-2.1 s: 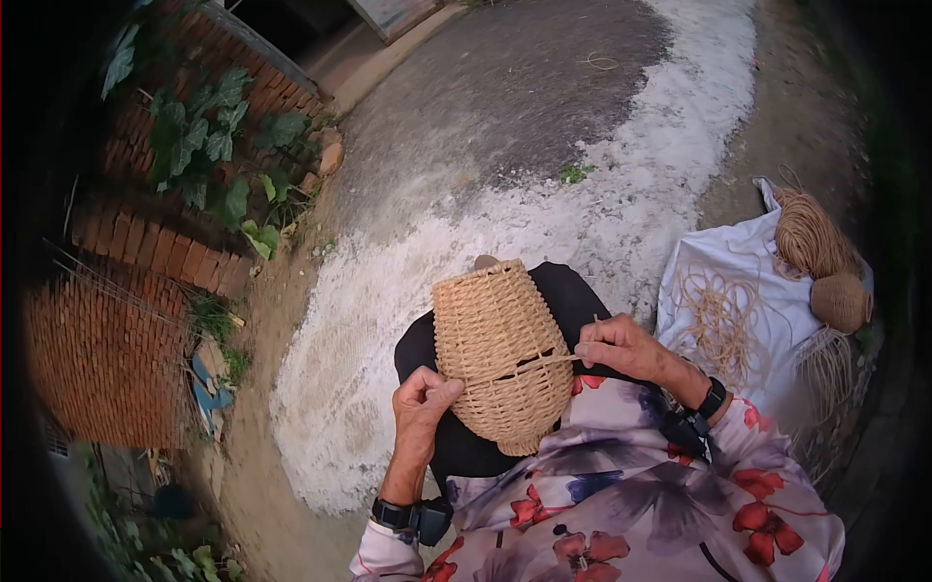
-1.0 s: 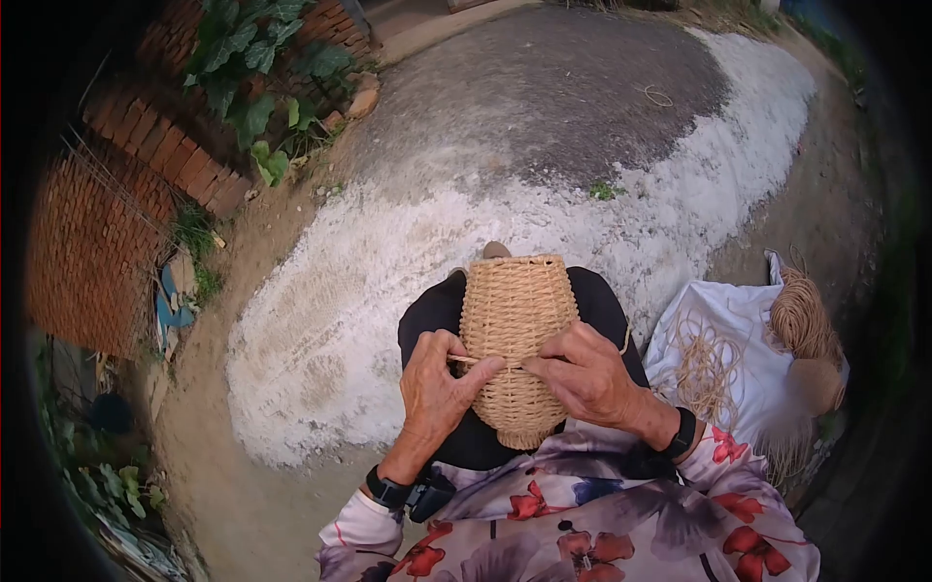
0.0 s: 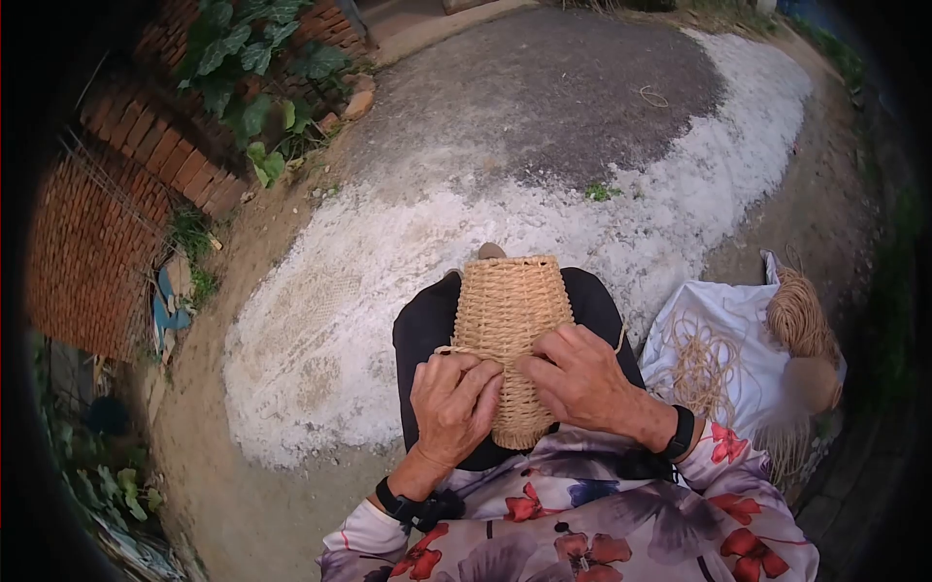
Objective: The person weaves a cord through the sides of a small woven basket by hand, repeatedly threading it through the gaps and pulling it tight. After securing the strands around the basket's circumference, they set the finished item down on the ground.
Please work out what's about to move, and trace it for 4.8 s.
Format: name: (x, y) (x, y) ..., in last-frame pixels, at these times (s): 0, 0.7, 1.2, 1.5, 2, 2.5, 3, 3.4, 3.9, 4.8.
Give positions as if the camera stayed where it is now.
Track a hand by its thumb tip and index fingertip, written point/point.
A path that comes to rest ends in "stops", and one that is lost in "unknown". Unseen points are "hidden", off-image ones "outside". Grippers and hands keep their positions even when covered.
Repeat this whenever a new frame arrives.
tan weaving cord: (466, 351) (472, 348) (545, 359) (528, 361) (478, 341) (500, 357) (480, 346) (509, 329) (491, 355) (560, 409)
left hand: (494, 379)/(495, 371) (497, 378)/(503, 365) (508, 385)/(507, 368) (509, 380)/(508, 365) (500, 378)/(508, 364) (511, 389)/(525, 368) (511, 379)/(514, 356) (513, 370)/(518, 344) (477, 362)/(491, 333) (562, 465)/(557, 468)
right hand: (544, 389)/(518, 363) (560, 359)/(559, 342) (580, 355)/(587, 346) (546, 364)/(553, 357) (557, 340)/(562, 326) (497, 282)/(496, 270) (474, 345)/(490, 347) (512, 307)/(502, 326) (532, 362)/(528, 376) (548, 384)/(530, 375)

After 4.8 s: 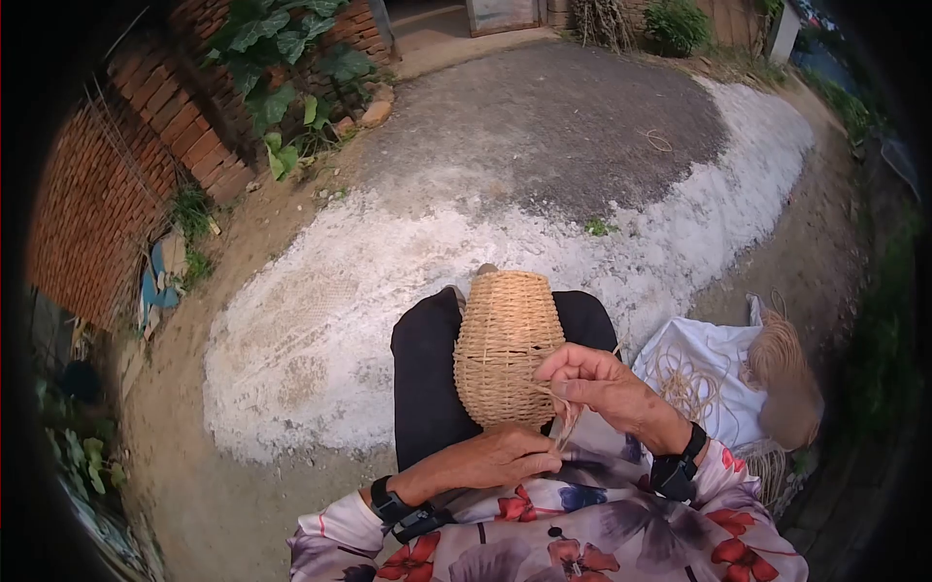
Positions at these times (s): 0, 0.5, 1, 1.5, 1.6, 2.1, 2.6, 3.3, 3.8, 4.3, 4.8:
tan weaving cord: (562, 412) (591, 434) (578, 385) (564, 353) (526, 377) (527, 352) (535, 351) (538, 347) (561, 423) (552, 404) (572, 412)
left hand: (560, 465)/(553, 470) (506, 404)/(515, 429) (567, 461)/(560, 465) (522, 397)/(522, 394) (510, 382)/(510, 373) (499, 360)/(501, 351) (508, 363)/(508, 356) (509, 363)/(509, 356) (510, 360)/(510, 356) (508, 367)/(508, 363) (514, 362)/(511, 360)
right hand: (555, 385)/(537, 378) (615, 415)/(609, 394) (572, 347)/(555, 349) (535, 400)/(532, 388) (539, 391)/(537, 382) (549, 355)/(545, 347) (554, 354)/(557, 346) (545, 353)/(554, 339) (533, 360)/(539, 356) (533, 362)/(525, 359) (545, 372)/(535, 367)

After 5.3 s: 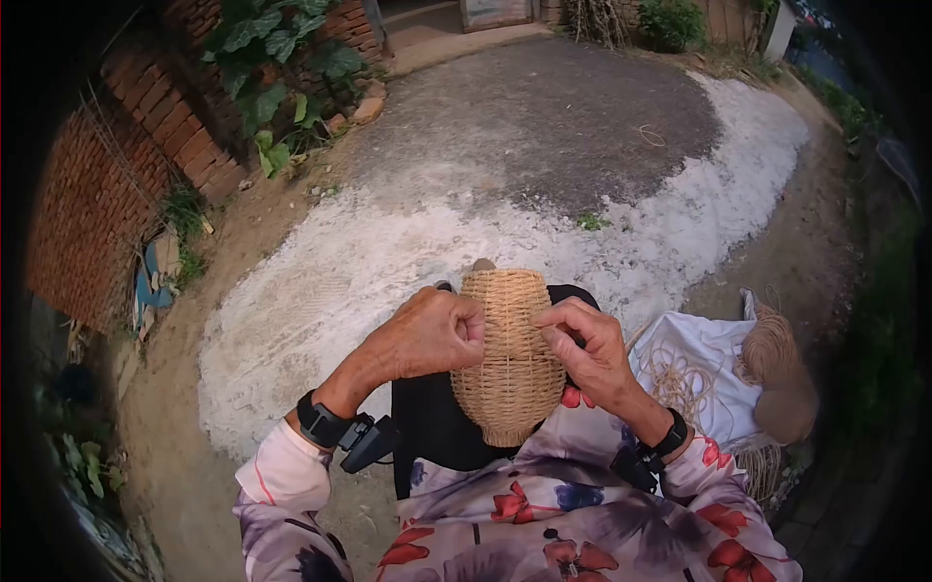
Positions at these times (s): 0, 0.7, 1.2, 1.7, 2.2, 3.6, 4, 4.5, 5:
tan weaving cord: (517, 338) (515, 353) (517, 364) (521, 362) (528, 361) (576, 357) (562, 359) (553, 357) (550, 357)
left hand: (470, 356)/(464, 347) (478, 371)/(481, 360) (502, 371)/(498, 362) (487, 373)/(495, 364) (490, 384)/(505, 363) (482, 373)/(479, 363) (479, 369)/(478, 363) (480, 361)/(484, 358) (484, 371)/(480, 365)
right hand: (543, 336)/(538, 324) (538, 362)/(538, 359) (535, 371)/(534, 366) (546, 367)/(536, 359) (540, 369)/(539, 359) (513, 387)/(520, 368) (507, 363)/(509, 361) (514, 370)/(500, 364) (526, 385)/(507, 366)

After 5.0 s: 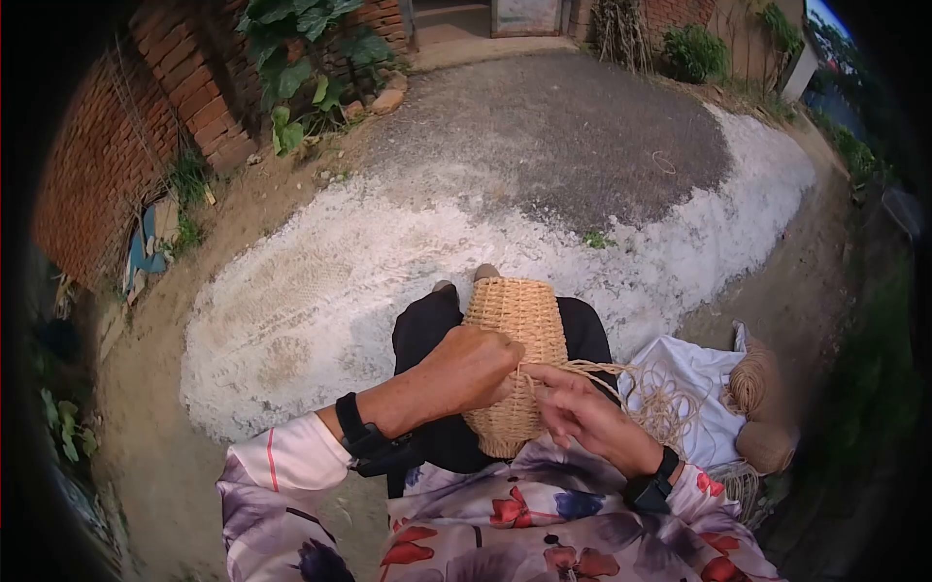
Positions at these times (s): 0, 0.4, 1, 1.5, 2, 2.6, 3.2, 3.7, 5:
tan weaving cord: (565, 367) (461, 373) (486, 376) (446, 373) (451, 378) (498, 389) (403, 356) (480, 361) (574, 407)
left hand: (498, 375)/(495, 368) (346, 377)/(344, 375) (473, 381)/(474, 370) (307, 362)/(305, 374) (308, 387)/(306, 388) (483, 395)/(482, 386) (475, 363)/(468, 360) (459, 343)/(461, 326) (507, 322)/(479, 281)
right hand: (540, 392)/(520, 372) (609, 354)/(598, 355) (612, 382)/(608, 370) (595, 374)/(594, 368) (652, 356)/(655, 346) (512, 280)/(518, 285) (512, 284)/(514, 281) (557, 289)/(554, 287) (574, 308)/(533, 316)

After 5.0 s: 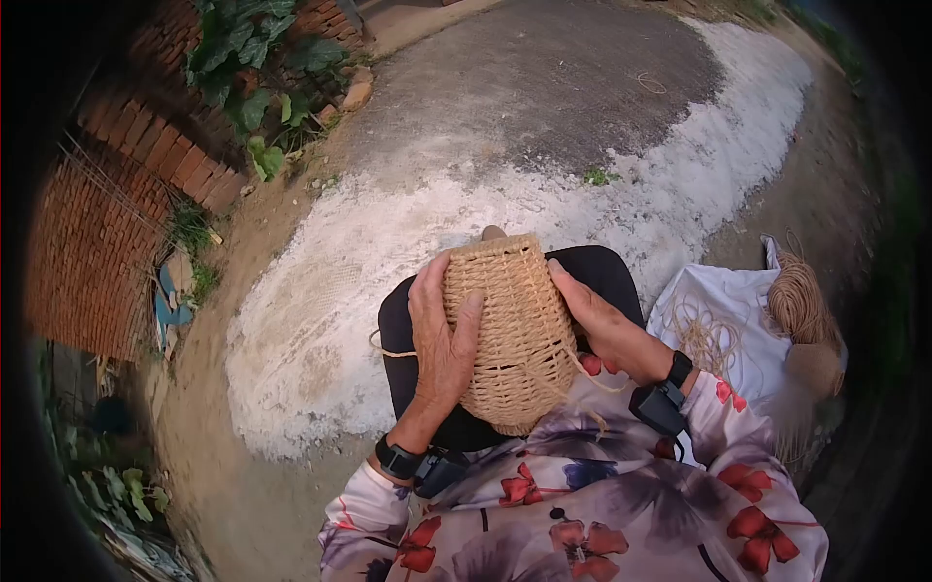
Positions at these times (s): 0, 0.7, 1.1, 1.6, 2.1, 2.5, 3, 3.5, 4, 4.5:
small woven basket: (510, 333) (511, 329) (512, 326) (514, 323) (510, 325) (513, 323) (522, 318) (530, 310) (530, 310) (517, 316)
tan weaving cord: (580, 368) (546, 396) (568, 362) (545, 335) (581, 345) (548, 349) (567, 346) (575, 352) (558, 367) (455, 341)
left hand: (476, 294)/(441, 257) (492, 303)/(481, 264) (491, 303)/(480, 264) (512, 357)/(510, 341) (459, 334)/(463, 325) (507, 346)/(505, 338) (494, 333)/(493, 319) (571, 401)/(572, 390) (548, 402)/(545, 394) (462, 355)/(458, 354)
right hand: (556, 260)/(520, 277) (511, 375)/(531, 357) (539, 334)/(558, 332) (558, 335)/(578, 343) (558, 337)/(577, 346) (568, 354)/(587, 355) (578, 387)/(598, 380) (591, 404)/(598, 390) (561, 386)/(574, 381) (547, 349)/(540, 342)

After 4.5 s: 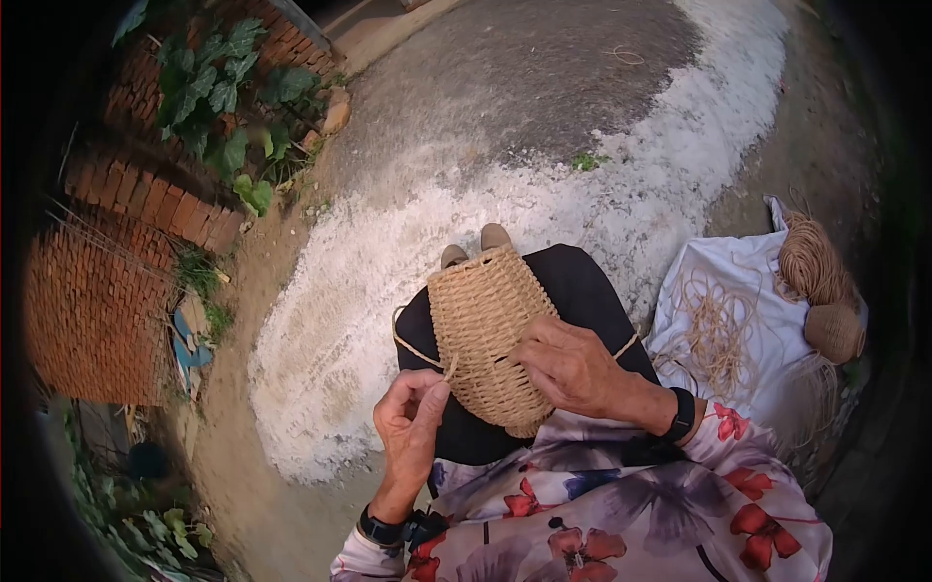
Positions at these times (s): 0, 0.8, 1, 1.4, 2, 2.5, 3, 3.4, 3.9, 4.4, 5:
tan weaving cord: (441, 367) (503, 364) (509, 359) (509, 358) (496, 364) (492, 370) (551, 360) (528, 356) stops
left hand: (443, 384)/(440, 383) (486, 373)/(483, 370) (492, 371)/(492, 363) (496, 373)/(494, 370) (480, 380)/(483, 376) (473, 381)/(478, 374) (480, 378)/(487, 370) (493, 374)/(500, 358) (478, 379)/(470, 365) (483, 379)/(485, 372) (494, 374)/(499, 350)
right hand: (530, 367)/(521, 361) (538, 377)/(525, 366) (545, 381)/(523, 364) (546, 386)/(517, 367) (533, 376)/(519, 366) (526, 373)/(516, 362) (575, 326)/(555, 312) (558, 362)/(555, 353) (555, 373)/(561, 366) (563, 368)/(556, 356) (556, 366)/(552, 357)

